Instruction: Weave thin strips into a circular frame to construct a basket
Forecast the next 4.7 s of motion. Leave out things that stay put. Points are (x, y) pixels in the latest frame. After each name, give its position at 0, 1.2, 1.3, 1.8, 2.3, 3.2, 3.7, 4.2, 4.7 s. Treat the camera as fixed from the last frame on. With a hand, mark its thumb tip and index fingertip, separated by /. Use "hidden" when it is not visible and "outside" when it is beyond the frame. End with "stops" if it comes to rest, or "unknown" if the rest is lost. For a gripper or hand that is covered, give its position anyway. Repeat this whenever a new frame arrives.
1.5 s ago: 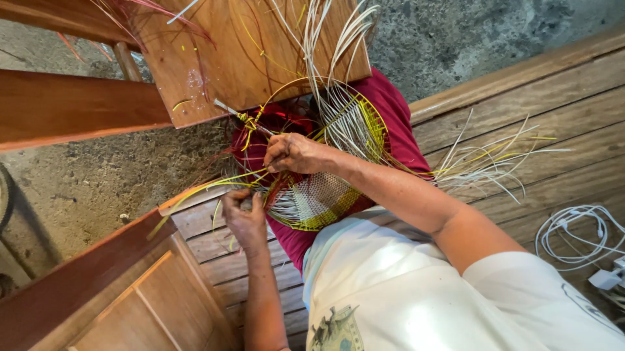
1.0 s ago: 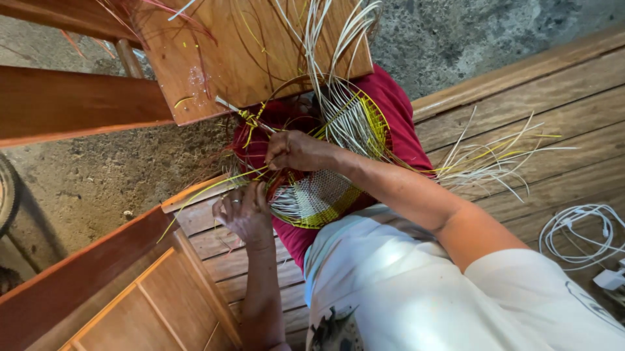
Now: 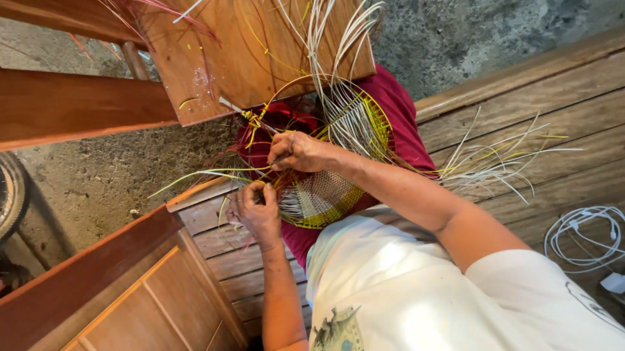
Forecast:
left hand: (271, 185)/(264, 186) (217, 205)/(206, 201) (238, 194)/(236, 187) (259, 190)/(249, 186) (258, 184)/(251, 183) (256, 192)/(248, 189) (247, 212)/(241, 198) (228, 223)/(217, 203) (263, 189)/(256, 192)
right hand: (274, 170)/(270, 168) (275, 169)/(272, 166) (275, 169)/(272, 166) (275, 169)/(271, 166) (275, 171)/(272, 168) (274, 171)/(271, 168) (274, 172)/(272, 170) (275, 173)/(273, 170) (287, 156)/(278, 160)

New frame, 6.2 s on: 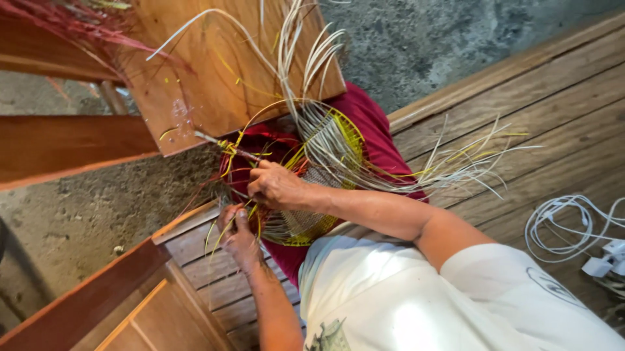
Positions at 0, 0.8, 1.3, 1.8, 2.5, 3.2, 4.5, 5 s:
left hand: (243, 210)/(239, 207) (246, 208)/(241, 210) (243, 211)/(241, 214) (240, 207)/(238, 209) (240, 207)/(235, 207) (240, 213)/(237, 203) (258, 223)/(257, 221) (238, 213)/(238, 213)
right hand: (250, 200)/(253, 198) (331, 109)/(330, 111) (341, 110)/(339, 112) (340, 108)/(341, 104) (240, 204)/(248, 202) (248, 209)/(253, 203) (241, 219)/(255, 211) (252, 220)/(255, 214)

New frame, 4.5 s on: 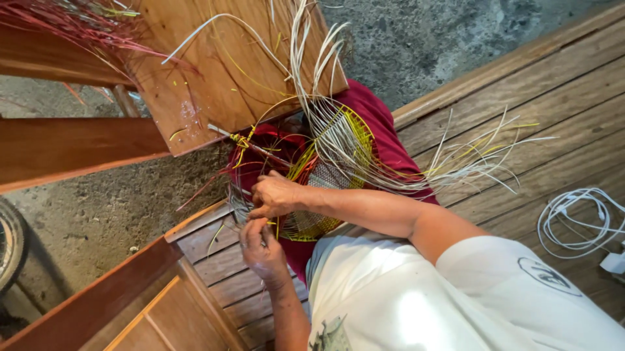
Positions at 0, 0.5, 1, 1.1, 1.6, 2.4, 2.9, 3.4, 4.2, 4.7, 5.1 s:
left hand: (268, 221)/(267, 219) (249, 212)/(249, 212) (248, 212)/(249, 212) (248, 213)/(249, 213) (248, 209)/(250, 209) (251, 214)/(247, 213) (252, 215)/(248, 215) (249, 215)/(244, 215) (251, 215)/(249, 213) stops
right hand: (251, 217)/(266, 209) (263, 218)/(266, 212) (249, 227)/(258, 225) (249, 229)/(258, 227) (269, 216)/(263, 211) (257, 198)/(262, 198) (254, 203)/(261, 201) (252, 208)/(253, 206) (229, 219)/(228, 217) (250, 199)/(250, 200) (250, 204)/(259, 201)

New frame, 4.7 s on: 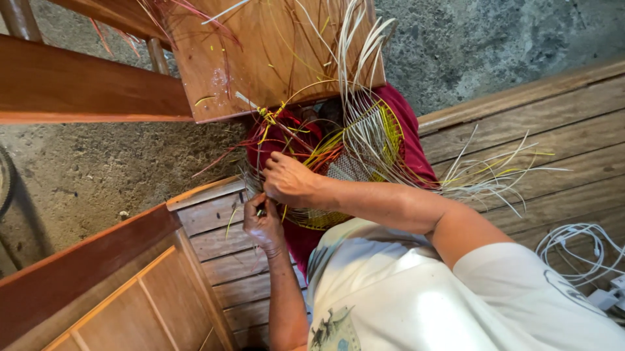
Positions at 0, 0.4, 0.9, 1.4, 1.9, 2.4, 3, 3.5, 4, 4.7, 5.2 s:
left hand: (267, 199)/(265, 196) (267, 199)/(265, 196) (265, 200)/(264, 196) (271, 197)/(268, 197) (270, 196)/(263, 197) (269, 200)/(263, 199) (257, 199)/(251, 198) (265, 195)/(264, 194) (208, 183)/(200, 176) (312, 76)/(308, 88) (238, 80)/(243, 80)
right hand: (269, 181)/(267, 183) (266, 187)/(275, 185) (266, 186)/(273, 187) (248, 192)/(261, 193) (242, 202)/(246, 196) (244, 212)/(248, 209) (249, 202)/(250, 194) (390, 101)/(383, 104) (393, 117)/(387, 122) (389, 119)/(386, 120) (393, 121)/(391, 118)

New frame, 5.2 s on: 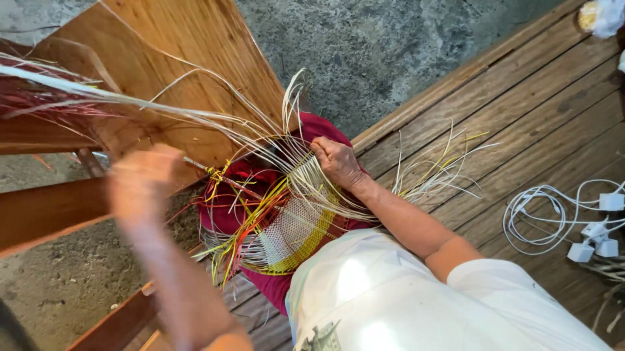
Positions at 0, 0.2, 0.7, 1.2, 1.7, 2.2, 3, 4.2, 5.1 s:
left hand: (162, 159)/(167, 158) (276, 174)/(267, 169) (288, 178)/(276, 176) (283, 181)/(279, 177) (281, 181)/(279, 175) (280, 179)/(281, 174) (278, 178)/(279, 173) (278, 174)/(278, 170) (278, 180)/(276, 177)
right hand: (313, 147)/(312, 145) (312, 147)/(310, 148) (311, 148)/(309, 149) (315, 146)/(312, 146) (314, 147)/(310, 148) (315, 192)/(289, 197) (307, 136)/(311, 131) (287, 183)/(291, 174) (301, 196)/(295, 179)

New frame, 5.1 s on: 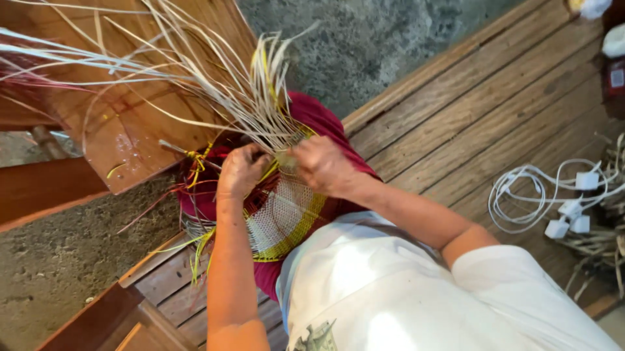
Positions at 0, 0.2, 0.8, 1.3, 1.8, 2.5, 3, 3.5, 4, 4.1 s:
right hand: (296, 178)/(289, 160) (284, 205)/(270, 184) (306, 131)/(302, 124) (298, 157)/(284, 146) (283, 154)/(284, 147) (274, 154)/(279, 151) (268, 159)/(276, 153) (272, 157)/(284, 150) (273, 173)/(286, 163) (278, 173)/(289, 163)

